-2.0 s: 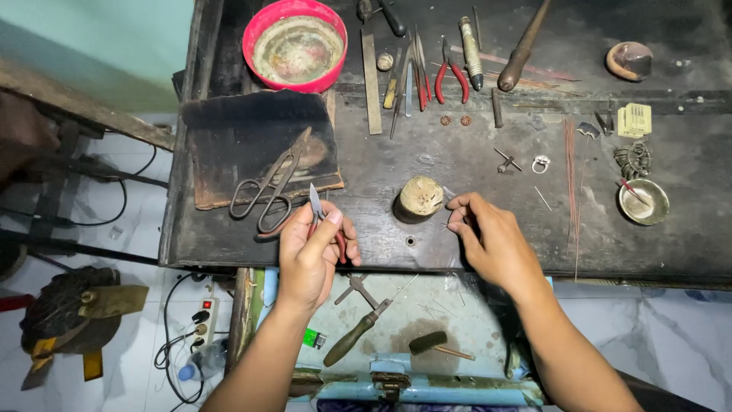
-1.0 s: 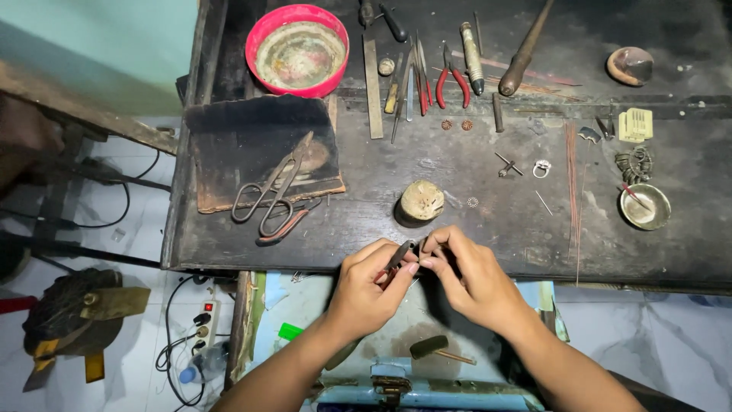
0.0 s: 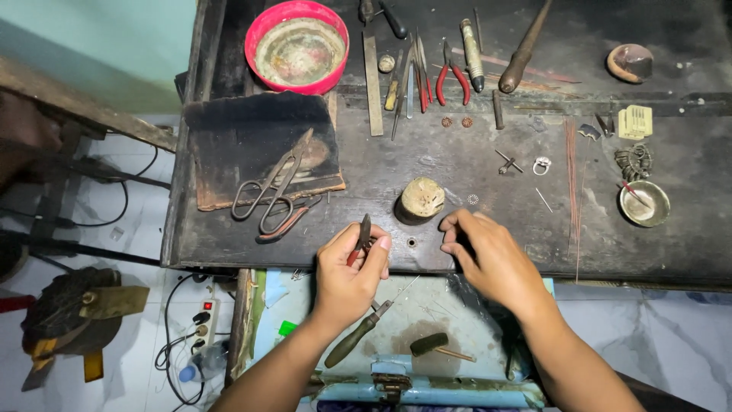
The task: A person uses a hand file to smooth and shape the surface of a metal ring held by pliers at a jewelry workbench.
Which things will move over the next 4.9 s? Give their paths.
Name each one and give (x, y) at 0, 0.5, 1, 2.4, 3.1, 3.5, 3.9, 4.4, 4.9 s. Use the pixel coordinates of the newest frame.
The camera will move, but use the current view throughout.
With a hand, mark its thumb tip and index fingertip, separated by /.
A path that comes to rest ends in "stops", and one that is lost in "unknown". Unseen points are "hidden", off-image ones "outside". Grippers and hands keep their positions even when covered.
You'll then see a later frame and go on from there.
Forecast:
small red-handled pliers: (363, 240) (331, 227) (331, 228) (341, 232) (364, 244) (380, 252) (385, 256) (390, 254) (379, 252)
tiny silver wire piece: hidden hidden hidden hidden (415, 244) (410, 249) (413, 255) stops
left hand: (380, 239)/(387, 241) (356, 224)/(361, 223) (356, 223)/(360, 221) (366, 226)/(371, 226) (387, 240)/(390, 243) (399, 251)/(406, 251) (402, 252)/(409, 252) (403, 257)/(409, 258) (397, 252)/(403, 255)
right hand: (446, 247)/(446, 232) (475, 207)/(463, 212) (461, 217)/(458, 217) (408, 271)/(408, 276) (422, 248)/(415, 250) (421, 249)/(417, 241) (420, 251)/(415, 239) (420, 257)/(416, 233) (412, 257)/(406, 254)

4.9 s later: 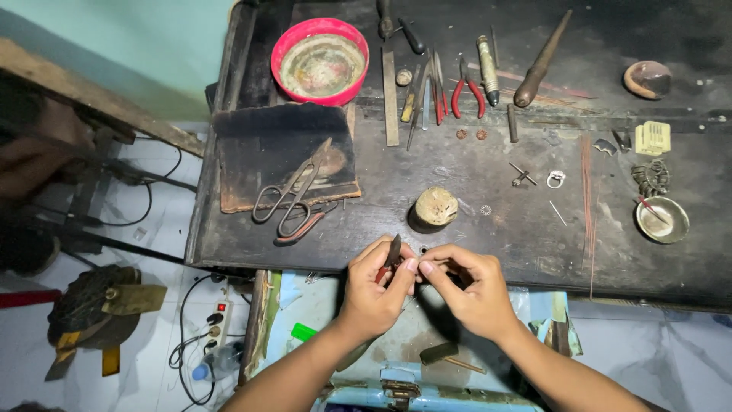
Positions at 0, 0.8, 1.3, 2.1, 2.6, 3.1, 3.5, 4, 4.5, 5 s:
small red-handled pliers: (391, 257) (420, 277) (305, 235) (327, 252) (391, 257) (398, 265) (422, 280) (416, 265) (414, 274) (415, 275)
tiny silver wire piece: (419, 263) (431, 263) (450, 243) (450, 242) (424, 261) (427, 261) (435, 259) (438, 260) (435, 274) (433, 274)
left hand: (408, 259)/(414, 261) (430, 287)/(424, 225) (305, 250)/(319, 231) (322, 267)/(344, 244) (411, 265)/(413, 254) (417, 277)/(423, 243) (439, 297)/(431, 232) (418, 276)/(424, 257) (404, 284)/(421, 264) (408, 282)/(423, 263)
right hand: (423, 264)/(417, 261) (436, 261)/(435, 267) (456, 242)/(451, 245) (457, 240)/(452, 243) (431, 259)/(430, 265) (432, 262)/(434, 266) (440, 257)/(438, 263) (451, 259)/(452, 268) (447, 274)/(440, 280) (437, 271)/(442, 281)

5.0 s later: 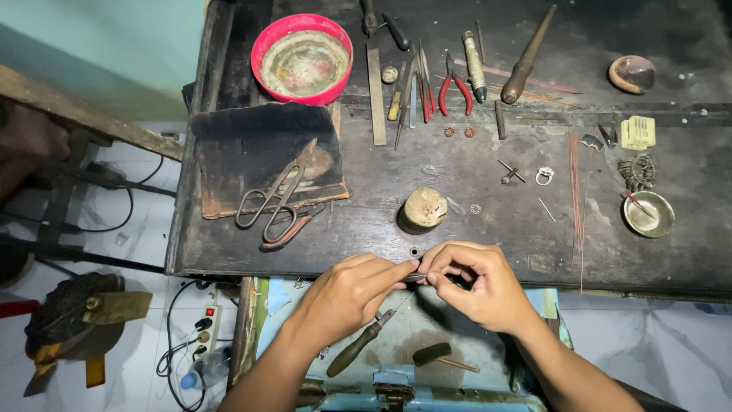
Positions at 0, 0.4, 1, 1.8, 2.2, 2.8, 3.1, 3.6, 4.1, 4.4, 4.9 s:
small red-handled pliers: (406, 278) (406, 277) (418, 276) (411, 282) (410, 291) (409, 290) (409, 292) (416, 287) (422, 288) stops
tiny silver wire piece: (424, 277) (424, 276) (436, 272) (440, 276) (442, 279) stops
left hand: (399, 286)/(414, 266) (399, 284)/(415, 263) (414, 284)/(418, 278) (420, 290)/(434, 296) (415, 297)/(436, 304) (414, 295)/(437, 303) (414, 299)/(436, 306) (423, 292)/(429, 306) (428, 295)/(427, 312) (427, 297)/(427, 314) (429, 302)/(440, 309)
right hand: (428, 274)/(434, 284) (427, 273)/(433, 282) (441, 271)/(444, 274) (443, 272)/(442, 276) (450, 276)/(447, 279) (448, 274)/(445, 277) (448, 275)/(446, 278) (450, 272)/(449, 274) stops

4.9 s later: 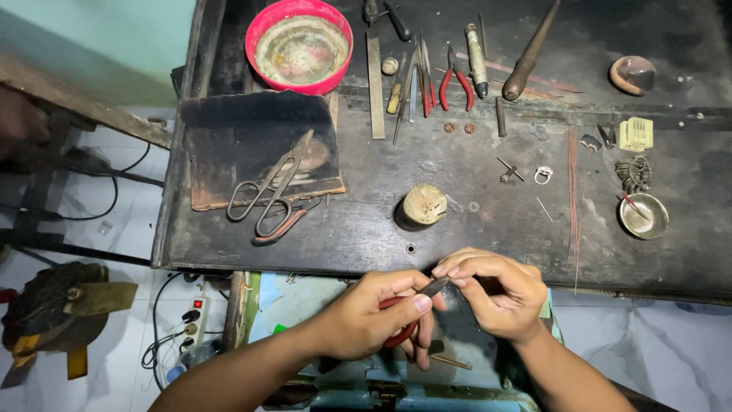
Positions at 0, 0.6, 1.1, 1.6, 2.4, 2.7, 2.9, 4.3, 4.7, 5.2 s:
small red-handled pliers: (422, 294) (422, 290) (422, 293) (422, 284) (408, 249) (395, 231) stops
tiny silver wire piece: (448, 278) (446, 276) (448, 276) (442, 271) (426, 239) (408, 225) (407, 224) (407, 223) stops
left hand: (429, 303)/(440, 310) (429, 297)/(427, 314) (428, 303)/(438, 312) (427, 292)/(414, 309) (403, 260)/(404, 281) (388, 244)/(391, 257) (386, 241)/(389, 255) (394, 240)/(398, 256) (387, 240)/(393, 253) (390, 240)/(399, 251)
right hand: (456, 274)/(455, 276) (453, 273)/(453, 273) (455, 272)/(456, 275) (447, 269)/(449, 270) (436, 249)/(451, 230) (434, 232)/(461, 203) (431, 231)/(445, 190) (442, 213)/(443, 187) (442, 214)/(440, 181) (440, 215)/(436, 183)

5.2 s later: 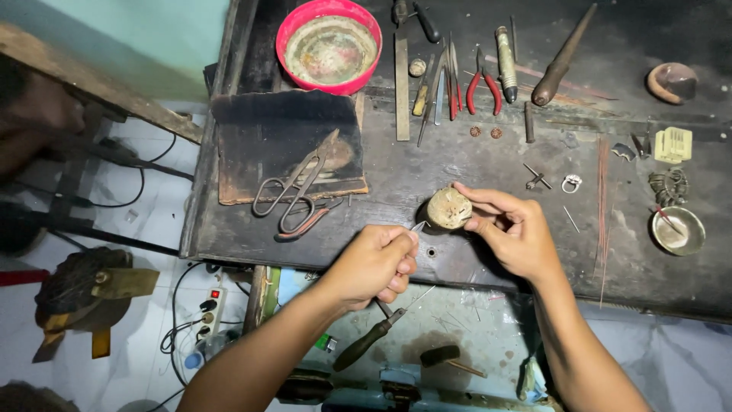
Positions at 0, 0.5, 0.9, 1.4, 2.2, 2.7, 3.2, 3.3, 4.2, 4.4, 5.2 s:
small red-handled pliers: (413, 230) (421, 234) (425, 233) (429, 234) (422, 237) (422, 226) (421, 226) (422, 226) (448, 270) (446, 280) (394, 258)
tiny silver wire piece: (423, 223) (426, 225) (426, 222) (426, 224) hidden hidden hidden hidden (456, 259) (452, 268) hidden
left hand: (410, 243)/(419, 255) (422, 248)/(437, 260) (433, 239)/(445, 259) (445, 240)/(454, 257) (432, 248)/(439, 265) (429, 235)/(433, 254) (431, 238)/(435, 255) (432, 236)/(436, 256) (457, 278)/(451, 306) (454, 290)/(447, 319) (407, 263)/(407, 286)
right hand: (461, 220)/(459, 188) (463, 222)/(462, 187) (462, 222)/(458, 191) (463, 223)/(457, 191) (466, 236)/(465, 190) (467, 231)/(465, 191) (462, 222)/(461, 204) (464, 222)/(461, 204) (460, 271)/(461, 252) (456, 276)/(458, 266) (493, 234)/(504, 221)

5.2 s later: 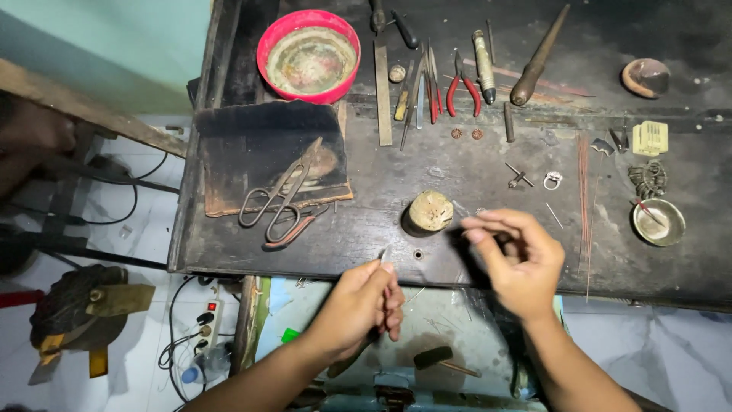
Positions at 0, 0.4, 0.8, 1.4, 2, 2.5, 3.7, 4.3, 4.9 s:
small red-handled pliers: (380, 262) (382, 286) (383, 288) (360, 271) (354, 264) (355, 265) (376, 276) (371, 247) (396, 276)
left hand: (393, 266)/(393, 289) (387, 280)/(396, 306) (384, 280)/(399, 303) (375, 278)/(383, 264) (376, 268)/(383, 264) (377, 269)/(383, 265) (396, 276)/(399, 284) (400, 250)/(403, 258) (414, 278)/(413, 286)
right hand: (473, 233)/(483, 220) (488, 222)/(494, 211) (483, 223)/(488, 215) (473, 232)/(476, 223) (465, 239)/(457, 223) (466, 235)/(462, 227) (469, 240)/(472, 229) (465, 235)/(464, 236) (447, 272)/(438, 271)

